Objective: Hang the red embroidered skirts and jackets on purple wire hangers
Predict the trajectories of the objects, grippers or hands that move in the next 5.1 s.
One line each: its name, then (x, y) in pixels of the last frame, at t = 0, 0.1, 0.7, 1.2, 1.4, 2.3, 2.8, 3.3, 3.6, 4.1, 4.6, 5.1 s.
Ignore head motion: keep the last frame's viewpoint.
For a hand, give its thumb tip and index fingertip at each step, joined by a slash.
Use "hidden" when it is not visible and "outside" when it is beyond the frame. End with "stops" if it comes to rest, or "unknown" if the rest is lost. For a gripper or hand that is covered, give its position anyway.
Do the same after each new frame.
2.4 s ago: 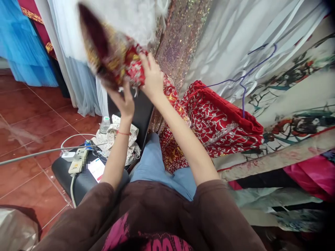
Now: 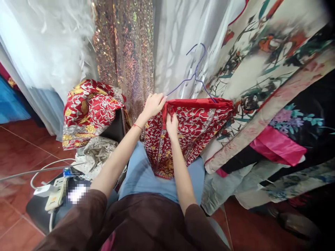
red embroidered skirt: (184, 131) (185, 132) (185, 132) (186, 132) (185, 132) (185, 131) (188, 129) (190, 126) (186, 123) (187, 119) (192, 119) (190, 118)
left hand: (167, 97)/(165, 102) (167, 97)/(165, 102) (169, 106)/(165, 102) (166, 105)/(166, 102) (164, 108)/(166, 101) (166, 109)/(166, 101) (168, 110)/(167, 102) (172, 107)/(171, 102) (170, 107)/(169, 102) (170, 106)/(167, 101) (171, 101)/(167, 103) (171, 96)/(166, 102)
right hand: (168, 113)/(165, 114) (170, 118)/(167, 123) (174, 143)/(175, 145) (171, 114)/(170, 115) (168, 108)/(168, 111) (166, 131)/(167, 134) (167, 128)/(167, 131) (168, 111)/(169, 113) (169, 110)/(171, 114) (167, 111)/(169, 111) (171, 107)/(171, 111) (167, 110)/(168, 116)

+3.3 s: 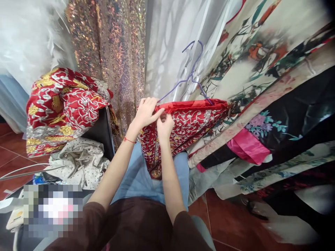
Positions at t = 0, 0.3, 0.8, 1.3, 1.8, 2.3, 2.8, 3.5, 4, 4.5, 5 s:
red embroidered skirt: (181, 129) (176, 125) (177, 121) (182, 121) (180, 119) (179, 123) (180, 120) (179, 118) (180, 121) (176, 123) (182, 126)
left hand: (163, 109)/(161, 103) (160, 109)/(160, 102) (160, 107)/(158, 101) (161, 101)/(157, 103) (162, 97)/(156, 102) (163, 99)/(157, 98) (156, 112)/(154, 115) (157, 113)/(156, 116) (155, 113)/(156, 113) (154, 113)/(149, 113) (149, 113)/(149, 110)
right hand: (158, 113)/(159, 114) (159, 111)/(161, 115) (157, 112)/(159, 113) (161, 108)/(162, 112) (157, 111)/(158, 117) (154, 123)/(153, 128) (152, 121)/(152, 125) (154, 119)/(153, 123) (154, 129)/(153, 131) (167, 137)/(171, 140) (163, 129)/(166, 126)

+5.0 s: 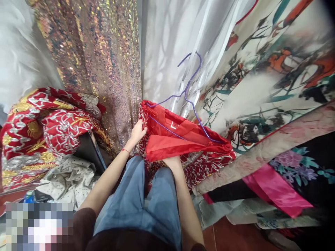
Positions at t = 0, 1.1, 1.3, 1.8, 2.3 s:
red embroidered skirt: (181, 145) (168, 147) stops
left hand: (145, 127)/(144, 124) (131, 104)/(130, 108) (132, 103)/(130, 107) (131, 102)/(130, 105) (131, 106)/(130, 109)
right hand: (158, 150)/(162, 146) (213, 136)/(216, 137) (213, 137)/(215, 138) (219, 136)/(219, 139) (223, 136)/(225, 142)

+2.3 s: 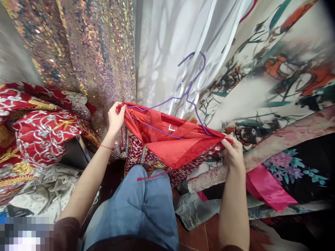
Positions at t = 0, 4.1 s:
red embroidered skirt: (167, 148) (24, 130)
left hand: (126, 106)/(125, 109) outside/(4, 156)
right hand: (221, 137)/(222, 143) (1, 166)/outside

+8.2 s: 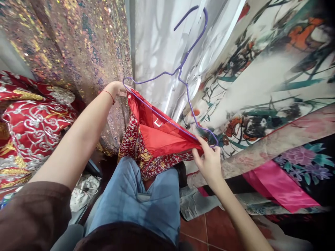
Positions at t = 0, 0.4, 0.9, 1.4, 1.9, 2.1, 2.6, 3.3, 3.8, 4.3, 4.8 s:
red embroidered skirt: (156, 141) (149, 142) (150, 137) (150, 137) (154, 136) (156, 138) (163, 147) (177, 147) (170, 146) (171, 143) (176, 138)
purple wire hanger: (179, 75) (179, 79) (180, 81) (185, 81) (187, 82) (190, 83) (186, 82) (190, 82) (185, 83) (187, 82) (187, 81)
right hand: (195, 147)/(195, 135) (191, 151)/(191, 140) (193, 153)/(191, 146) (194, 154)/(200, 146) (201, 154)/(202, 152) (205, 150)/(208, 148) (227, 166)/(228, 163) (307, 123)/(289, 147) (234, 89)/(233, 112) (190, 124)/(193, 111) (155, 124)/(153, 111)

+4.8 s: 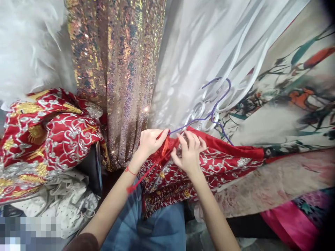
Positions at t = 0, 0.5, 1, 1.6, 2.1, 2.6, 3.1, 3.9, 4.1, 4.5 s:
red embroidered skirt: (196, 166) (194, 169) (179, 167) (181, 164) (189, 163) (190, 161) (189, 158) (188, 160) (189, 162) (189, 159)
left hand: (168, 130)/(160, 142) (167, 128)/(160, 142) (153, 126)/(152, 136) (166, 127)/(156, 117) (166, 126)/(160, 126) (166, 128)/(160, 128) (148, 151)/(143, 146) (150, 174)/(148, 183) (154, 176)/(154, 178) (152, 178)/(153, 184)
right hand: (174, 148)/(174, 136) (173, 153)/(166, 154) (175, 121)/(171, 132) (157, 99)/(164, 103) (174, 161)/(170, 166) (160, 163)/(159, 164) (155, 169)/(151, 175) (156, 164)/(151, 165) (160, 155)/(156, 158) (164, 146)/(161, 149)

